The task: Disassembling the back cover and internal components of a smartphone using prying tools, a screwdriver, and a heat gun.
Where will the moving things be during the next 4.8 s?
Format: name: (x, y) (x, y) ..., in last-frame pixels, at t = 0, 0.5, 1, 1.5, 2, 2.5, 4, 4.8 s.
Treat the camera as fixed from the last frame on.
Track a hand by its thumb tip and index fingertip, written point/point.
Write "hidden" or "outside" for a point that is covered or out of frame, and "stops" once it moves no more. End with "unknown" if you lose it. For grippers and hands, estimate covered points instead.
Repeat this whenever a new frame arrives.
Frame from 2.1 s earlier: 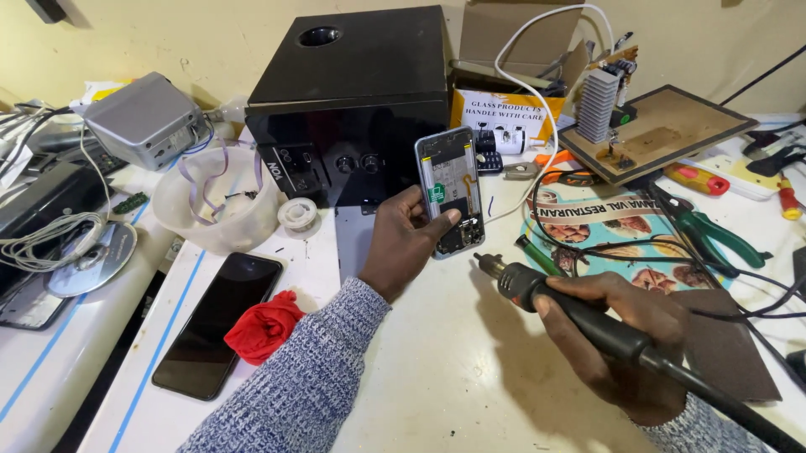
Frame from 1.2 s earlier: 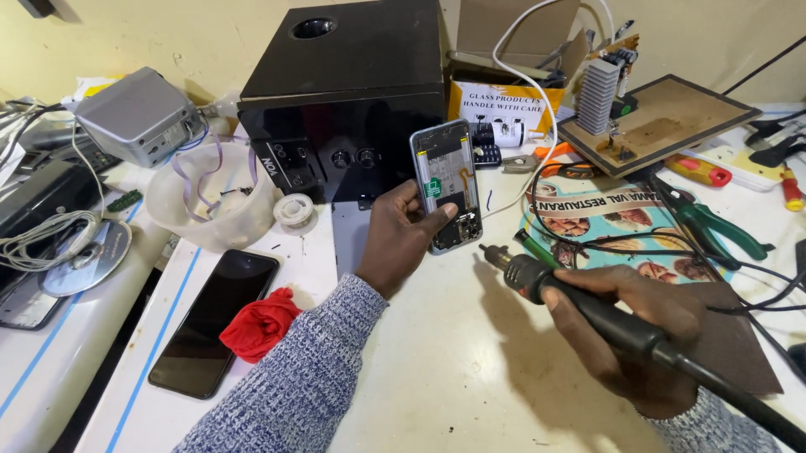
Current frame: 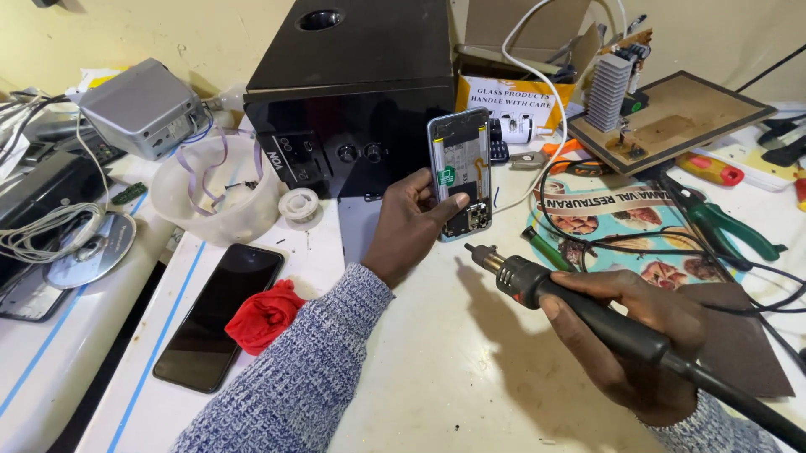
black heat gun: (569, 307) (589, 290) (557, 316) (558, 311) (571, 299) (588, 281) (563, 296) (549, 304)
right hand: (567, 318)/(556, 300) (574, 276)/(589, 258) (537, 316)/(554, 289) (545, 317)/(547, 294) (550, 296)/(560, 270) (569, 279)/(588, 256) (545, 295)/(556, 262) (526, 311)/(540, 276)

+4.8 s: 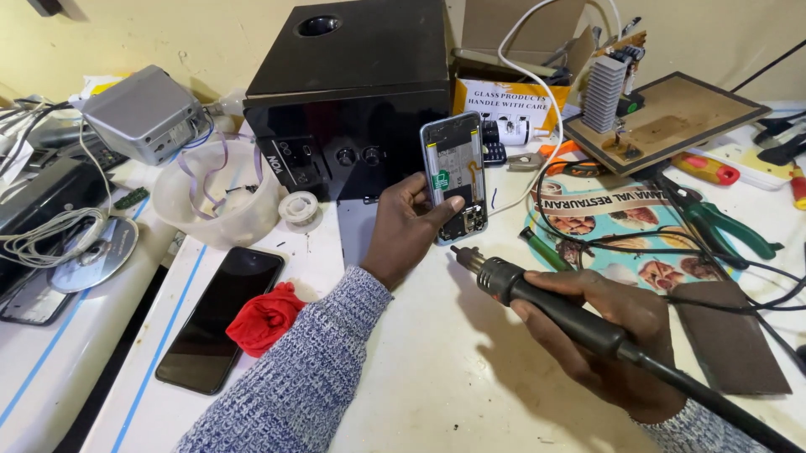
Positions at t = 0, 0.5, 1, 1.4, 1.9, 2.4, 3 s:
black heat gun: (544, 303) (541, 306) (573, 283) (575, 278) (545, 301) (541, 306) (582, 278)
right hand: (522, 310)/(535, 276) (521, 315)/(532, 280) (553, 281)/(572, 264) (557, 278)/(574, 255) (526, 310)/(537, 272) (520, 314)/(533, 280) (559, 278)/(581, 257)

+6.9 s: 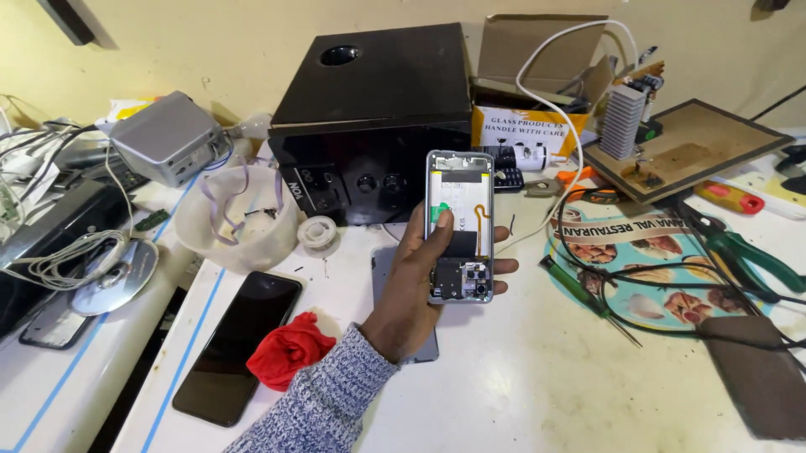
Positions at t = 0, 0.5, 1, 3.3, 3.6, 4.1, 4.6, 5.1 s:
opened smartphone: (460, 226) (447, 227) (451, 237) (475, 224) (508, 206) (489, 205) (493, 209) (498, 209)
green-handled screwdriver: (577, 292) (577, 292) (554, 233) hidden (740, 170) (597, 251) (611, 258) (606, 257)
left hand: (445, 216)/(461, 190) (428, 210)/(462, 200) (458, 233)/(479, 231) (490, 225)/(503, 223) (526, 220)/(535, 195) (510, 239)/(500, 199) (513, 239)/(505, 201) (514, 240)/(508, 196)

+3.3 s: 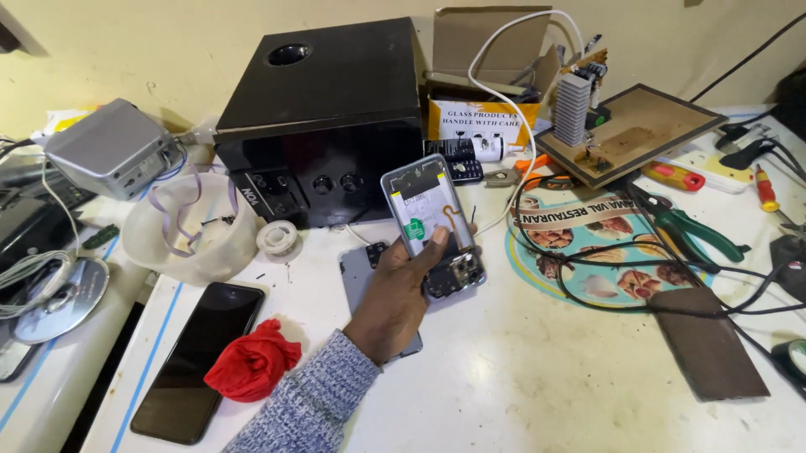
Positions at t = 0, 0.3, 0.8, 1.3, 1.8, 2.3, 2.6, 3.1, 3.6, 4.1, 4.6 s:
opened smartphone: (433, 225) (465, 205) (448, 205) (452, 208) (457, 208) (455, 209) (454, 209) (455, 212) (454, 210) (441, 205) (470, 345)
green-handled screwdriver: hidden (673, 161) (552, 245) (566, 251) (562, 250) (560, 252) (568, 261) (538, 284) (510, 277) (536, 227) (529, 248)
left hand: (447, 225)/(462, 222) (483, 219)/(492, 192) (470, 237)/(460, 197) (473, 237)/(465, 199) (474, 238)/(467, 194) (476, 238)/(471, 206) (476, 239)/(471, 209) (475, 236)/(471, 210) (474, 234)/(466, 208) (470, 231)/(466, 215) (477, 281)/(521, 292)

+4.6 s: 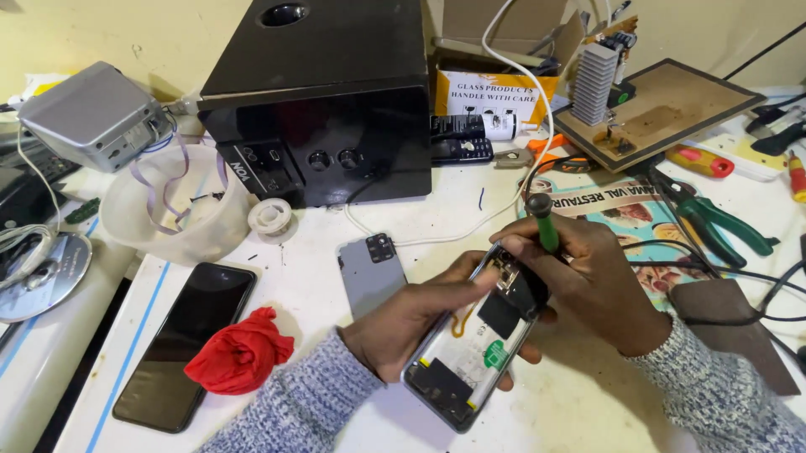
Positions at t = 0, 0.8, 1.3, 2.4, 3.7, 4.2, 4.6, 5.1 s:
opened smartphone: (476, 337) (470, 317) (472, 318) stops
green-handled screwdriver: (547, 234) (538, 291) (532, 288) (537, 296) (529, 295) stops
left hand: (486, 269)/(534, 282) (499, 278)/(497, 231) (499, 279)/(495, 229) (497, 275)/(493, 229) (496, 288)/(489, 231) (493, 283)/(487, 231) stops
right hand: (514, 240)/(504, 247) (495, 267)/(496, 258) (495, 263)/(493, 256) (493, 270)/(495, 261) (487, 273)/(484, 265) (486, 272)/(486, 264) stops

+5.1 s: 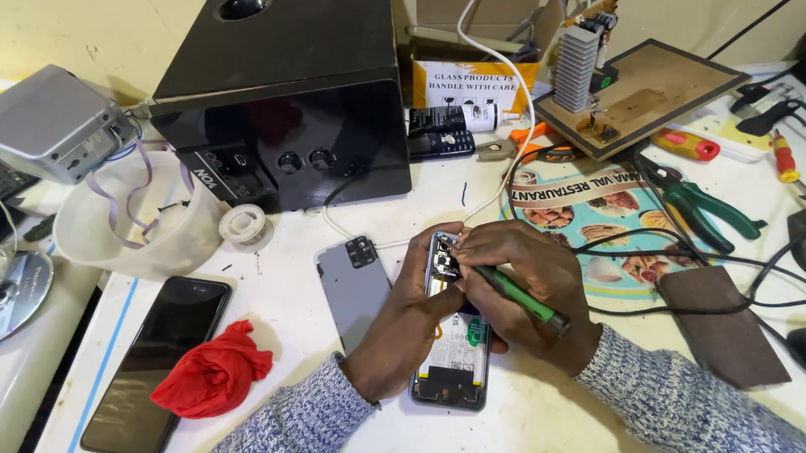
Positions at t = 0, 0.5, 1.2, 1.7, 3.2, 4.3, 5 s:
opened smartphone: (456, 321) (456, 322) (464, 335) (456, 324) (459, 327) (456, 320) (456, 318)
green-handled screwdriver: (510, 289) (519, 268) (497, 293) (547, 248) (496, 300) (464, 303) (484, 302)
left hand: (467, 287)/(463, 229) (475, 285)/(467, 225) (489, 336)/(478, 260) (483, 290)/(471, 242) (459, 289)/(439, 241) (445, 327)/(460, 236) (451, 325)/(460, 237)
right hand: (465, 269)/(462, 258) (478, 246)/(473, 239) (463, 251)/(463, 252) (495, 233)/(504, 226) (450, 276)/(457, 269) (425, 290)/(419, 276) (437, 281)/(438, 270)

